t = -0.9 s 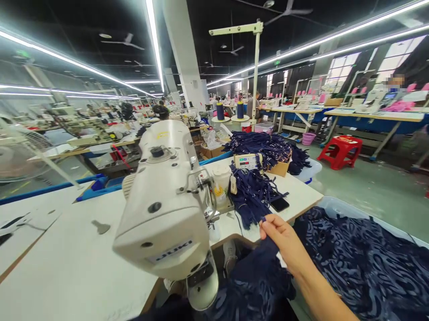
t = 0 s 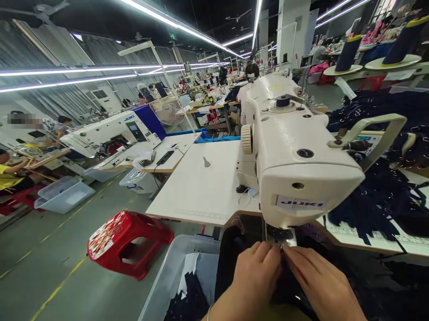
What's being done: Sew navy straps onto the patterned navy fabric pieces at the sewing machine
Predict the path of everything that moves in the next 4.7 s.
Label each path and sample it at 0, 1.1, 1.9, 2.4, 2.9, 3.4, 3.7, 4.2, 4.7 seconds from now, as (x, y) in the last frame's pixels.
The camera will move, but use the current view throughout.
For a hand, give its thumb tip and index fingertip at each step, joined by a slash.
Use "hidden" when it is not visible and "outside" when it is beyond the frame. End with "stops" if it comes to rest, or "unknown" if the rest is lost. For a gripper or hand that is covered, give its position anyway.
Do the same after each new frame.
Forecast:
patterned navy fabric piece: (285, 290) (286, 291) (288, 290) (289, 287) (295, 285) (301, 290) (301, 288) (301, 289) (304, 296)
navy strap with slider: hidden hidden hidden hidden (287, 266) (303, 265) (305, 267) (302, 260) (319, 284)
left hand: (278, 256)/(282, 255) (279, 257)/(282, 257) (280, 274)/(285, 280) (278, 271)/(282, 266) (286, 281)/(277, 291) (289, 285)/(277, 296) (290, 284)/(290, 291) (290, 280)/(291, 286) (292, 281)/(289, 284)
right hand: (298, 265)/(282, 250) (294, 266)/(283, 251) (293, 285)/(285, 278) (289, 260)/(284, 268) (295, 266)/(289, 277) (294, 270)/(288, 272) (294, 272)/(292, 271) (294, 268)/(289, 267) (300, 282)/(301, 288)

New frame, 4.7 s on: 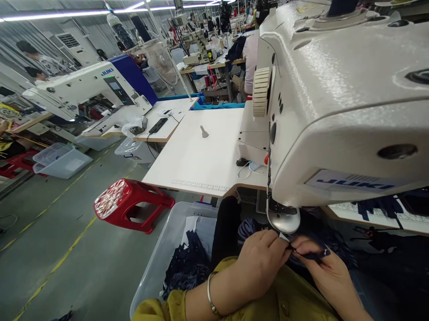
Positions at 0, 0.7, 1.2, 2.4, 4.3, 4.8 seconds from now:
patterned navy fabric piece: (298, 264) (301, 266) (298, 253) (307, 252) (301, 248) (279, 231)
navy strap with slider: (315, 255) (320, 244) (288, 212) hidden hidden hidden
left hand: (289, 252)/(285, 253) (300, 255)/(289, 255) (284, 242)/(297, 229) (291, 230)/(290, 211) (289, 234)/(290, 213) (275, 250)/(275, 241)
right hand: (295, 252)/(296, 257) (299, 244)/(298, 244) (291, 211)/(293, 206) (297, 193)/(289, 201) (295, 194)/(291, 185) unknown

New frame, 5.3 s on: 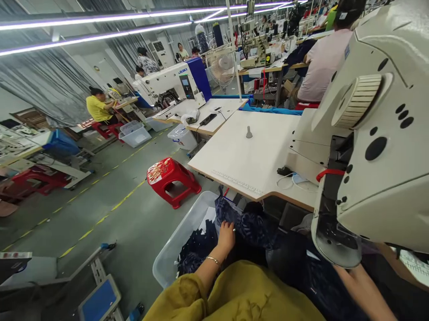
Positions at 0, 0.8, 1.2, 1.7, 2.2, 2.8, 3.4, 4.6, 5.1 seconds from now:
patterned navy fabric piece: (275, 239) (335, 281) (329, 277) (357, 291) (351, 287) (348, 283) (350, 285) (356, 286) (317, 261)
left hand: (239, 225)/(236, 219) (293, 222)/(293, 230) (323, 274)/(318, 279) (338, 259)/(323, 259) (325, 257)/(343, 249) (324, 257)/(337, 242) (325, 256)/(338, 241) (334, 262)/(337, 242) (256, 200)/(261, 199)
right hand: (332, 258)/(328, 255) (356, 292)/(357, 294) (319, 279)/(305, 270) (363, 247)/(363, 259) (370, 251)/(359, 239) (358, 241)/(340, 236) (359, 241)/(343, 239) (405, 301)/(401, 295) (357, 249)/(349, 250)

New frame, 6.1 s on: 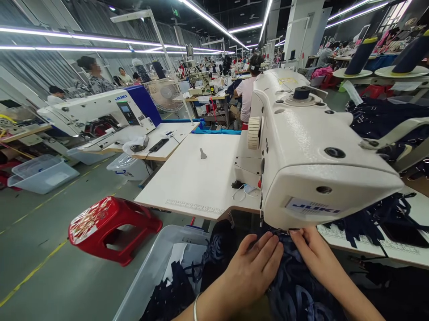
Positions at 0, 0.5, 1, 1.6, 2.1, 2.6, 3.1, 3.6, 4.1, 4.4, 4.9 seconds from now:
patterned navy fabric piece: (296, 284) (295, 281) (294, 280) (307, 278) (299, 281) (302, 282) (312, 277) (303, 284) (296, 279) (295, 277) (301, 279)
navy strap piece: hidden hidden hidden hidden hidden hidden (366, 232) (293, 233) (286, 235) stops
left hand: (271, 265)/(281, 248) (268, 255)/(278, 239) (268, 254)/(277, 238) (266, 251)/(281, 237) (267, 256)/(273, 252) (293, 286)/(280, 239) (288, 261)/(282, 236) (277, 261)/(286, 252) (281, 266)/(289, 255) (284, 264)/(289, 250) (287, 269)/(291, 251)
right hand: (292, 229)/(290, 230) (288, 226)/(285, 227) (290, 224)/(286, 226) (370, 223)/(370, 230) (368, 226)/(371, 225) (383, 212)/(382, 218) (364, 227)/(371, 233) (293, 227)/(296, 234) (286, 229)/(290, 232) (286, 229)/(287, 229) (289, 227)/(283, 223)

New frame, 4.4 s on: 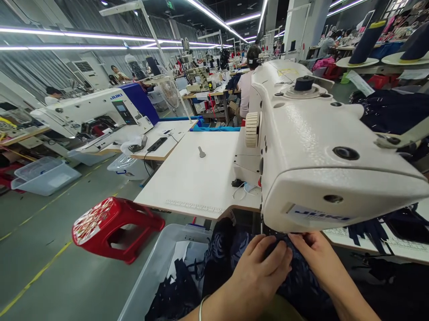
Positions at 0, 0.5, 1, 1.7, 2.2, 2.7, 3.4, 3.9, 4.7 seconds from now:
patterned navy fabric piece: (298, 281) (304, 282) (311, 279) (311, 277) (313, 278) (310, 279) (310, 282) (310, 281) (313, 298)
left hand: (286, 267)/(292, 252) (289, 271)/(293, 253) (292, 264)/(291, 241) (297, 264)/(290, 238) (298, 261)/(290, 237) (296, 260)/(285, 237) (297, 263)/(289, 238) (298, 261)/(291, 236) (295, 298)/(288, 300)
right hand: (288, 230)/(289, 229) (291, 228)/(285, 222) (286, 218)/(282, 225) (281, 216)/(282, 219) (292, 218)/(288, 228) (288, 216)/(280, 221) (283, 216)/(277, 216) (282, 217)/(280, 217) (314, 244)/(319, 255)

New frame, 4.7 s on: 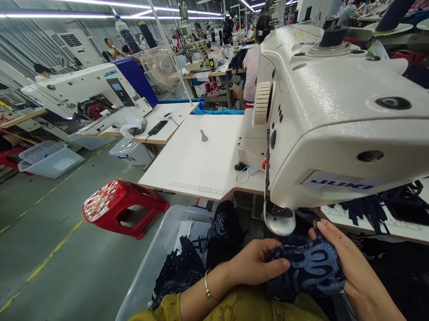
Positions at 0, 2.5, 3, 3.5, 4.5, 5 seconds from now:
patterned navy fabric piece: (310, 266) (318, 248) stops
metal bobbin case: hidden hidden hidden hidden (272, 245) (277, 253)
left hand: (294, 265)/(286, 267) (261, 220)/(259, 210) unknown
right hand: (315, 221)/(318, 231) (334, 231)/(330, 239) unknown

